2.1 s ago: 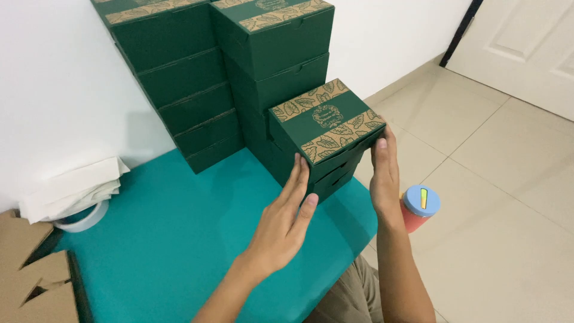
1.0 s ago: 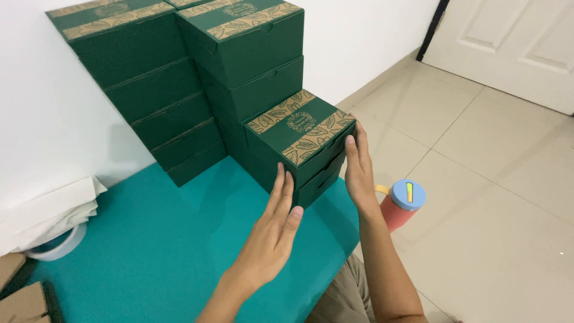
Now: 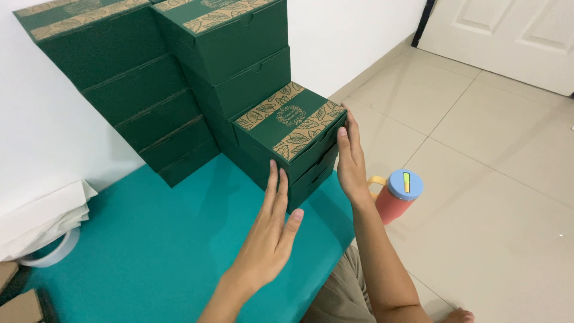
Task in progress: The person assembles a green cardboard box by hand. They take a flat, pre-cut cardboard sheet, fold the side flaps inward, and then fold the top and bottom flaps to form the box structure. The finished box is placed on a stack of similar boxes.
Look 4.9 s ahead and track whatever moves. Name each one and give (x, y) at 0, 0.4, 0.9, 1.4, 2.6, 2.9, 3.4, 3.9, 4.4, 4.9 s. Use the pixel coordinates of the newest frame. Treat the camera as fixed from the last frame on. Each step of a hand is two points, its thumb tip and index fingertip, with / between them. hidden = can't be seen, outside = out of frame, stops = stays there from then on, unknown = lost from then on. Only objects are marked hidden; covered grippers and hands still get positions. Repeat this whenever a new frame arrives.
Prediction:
assembled green box with leaf-patterned lid: (290, 127) (291, 126) (290, 127) (275, 140) hidden hidden hidden hidden hidden hidden
left hand: (301, 209)/(287, 169) (304, 210)/(287, 169) (298, 221)/(278, 178) outside/(224, 318) outside outside outside outside outside outside
right hand: (343, 130)/(344, 106) (341, 131)/(345, 107) (336, 134)/(345, 107) (289, 225)/(294, 209) outside/(211, 301) outside/(212, 300) outside/(206, 308) outside/(205, 309) outside/(204, 311) outside/(201, 314)

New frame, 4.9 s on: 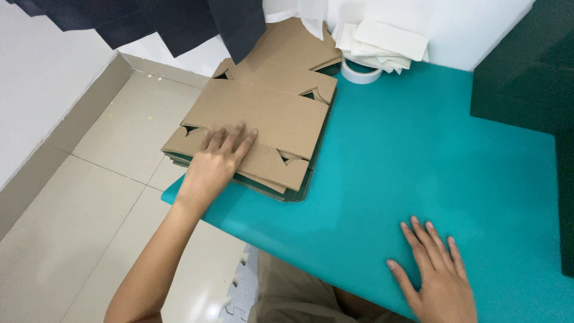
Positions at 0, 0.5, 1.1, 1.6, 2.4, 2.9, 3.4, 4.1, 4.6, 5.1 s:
die-cut green and brown cardboard sheet: (269, 185) (253, 170) (169, 141) (227, 125) (258, 104) (256, 110) (258, 108) (260, 106) (260, 105) (256, 103)
die-cut green and brown cardboard sheet: (258, 108) (263, 95) (198, 48) hidden hidden hidden hidden hidden hidden (263, 105)
left hand: (233, 156)/(253, 131) (210, 117)/(236, 102) (111, 63)/(137, 23) (174, 187)/(163, 170) (227, 137)/(229, 129) (263, 174)/(273, 167) (280, 192)/(292, 149) (260, 160)/(261, 147) (269, 168)/(268, 156) (217, 143)/(262, 128)

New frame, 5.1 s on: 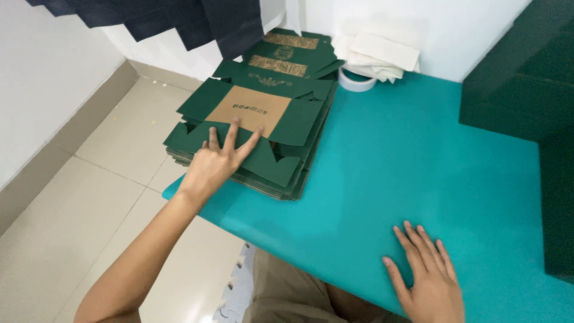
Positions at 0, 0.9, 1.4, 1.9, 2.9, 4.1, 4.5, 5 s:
die-cut green and brown cardboard sheet: (254, 106) (334, 164) (380, 198) (379, 196) (383, 195) (388, 193) stops
right hand: (387, 261)/(397, 227) (489, 278)/(485, 225) (464, 284)/(466, 247) (392, 302)/(386, 261) (414, 279)/(421, 277) (411, 269)/(406, 236) (373, 314)/(381, 273) (380, 305)/(379, 274)

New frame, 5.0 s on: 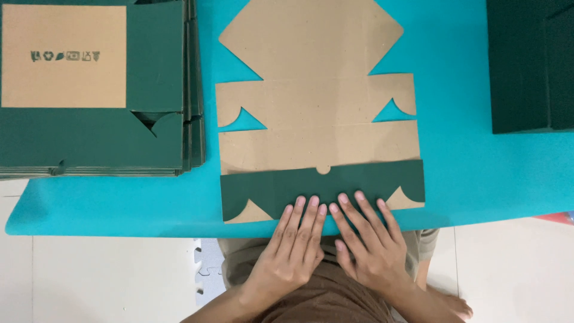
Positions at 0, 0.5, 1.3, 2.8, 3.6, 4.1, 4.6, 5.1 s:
die-cut green and brown cardboard sheet: (317, 108) (318, 110) (327, 151) (325, 112) (327, 115) (326, 138) (329, 130) (324, 129)
left hand: (320, 246)/(323, 208) (295, 234)/(295, 204) (265, 232)/(292, 208) (318, 149)/(314, 93) (328, 180)/(318, 103) (335, 135)/(329, 76) (349, 138)/(338, 76) (347, 137)/(338, 75)
right hand: (340, 242)/(332, 207) (359, 222)/(356, 206) (408, 247)/(364, 216) (349, 140)/(352, 83) (352, 146)/(358, 95) (322, 189)/(353, 148) (425, 125)/(412, 100) (392, 133)/(387, 84)

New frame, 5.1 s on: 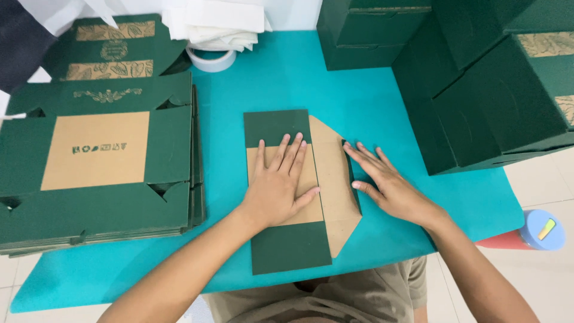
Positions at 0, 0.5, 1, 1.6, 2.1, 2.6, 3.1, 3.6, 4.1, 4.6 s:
left hand: (319, 190)/(305, 145) (319, 192)/(305, 146) (319, 191)/(305, 144) (321, 190)/(306, 143) (330, 187)/(298, 138) (280, 164)/(263, 113) (220, 180)/(213, 137) (356, 244)/(342, 206) (354, 263)/(352, 221) (365, 249)/(352, 203)
right hand: (351, 183)/(341, 149) (351, 188)/(336, 158) (345, 212)/(342, 176) (349, 234)/(346, 196) (341, 214)/(351, 205) (368, 197)/(361, 173) (398, 182)/(391, 164) (396, 215)/(393, 191) (392, 223)/(398, 202) (393, 202)/(393, 195)

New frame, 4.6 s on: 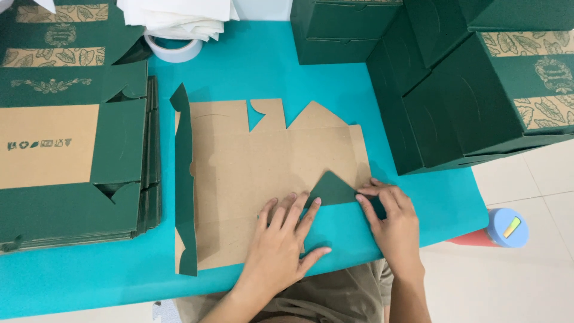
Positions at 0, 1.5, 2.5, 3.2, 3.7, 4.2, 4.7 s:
die-cut green and brown cardboard sheet: (271, 175) (270, 172) (273, 172) (271, 169) (274, 173) (281, 165) (281, 165)
left hand: (329, 248)/(318, 201) (315, 240)/(301, 194) (282, 261)/(272, 220) (296, 245)/(282, 207) (275, 267)/(247, 209) (244, 272)/(214, 216) (246, 256)/(220, 205)
right hand: (360, 199)/(361, 192) (320, 231)/(318, 202) (321, 236)/(309, 217) (306, 233)/(295, 206) (300, 234)/(298, 209) (331, 219)/(328, 199) (315, 230)/(304, 215)

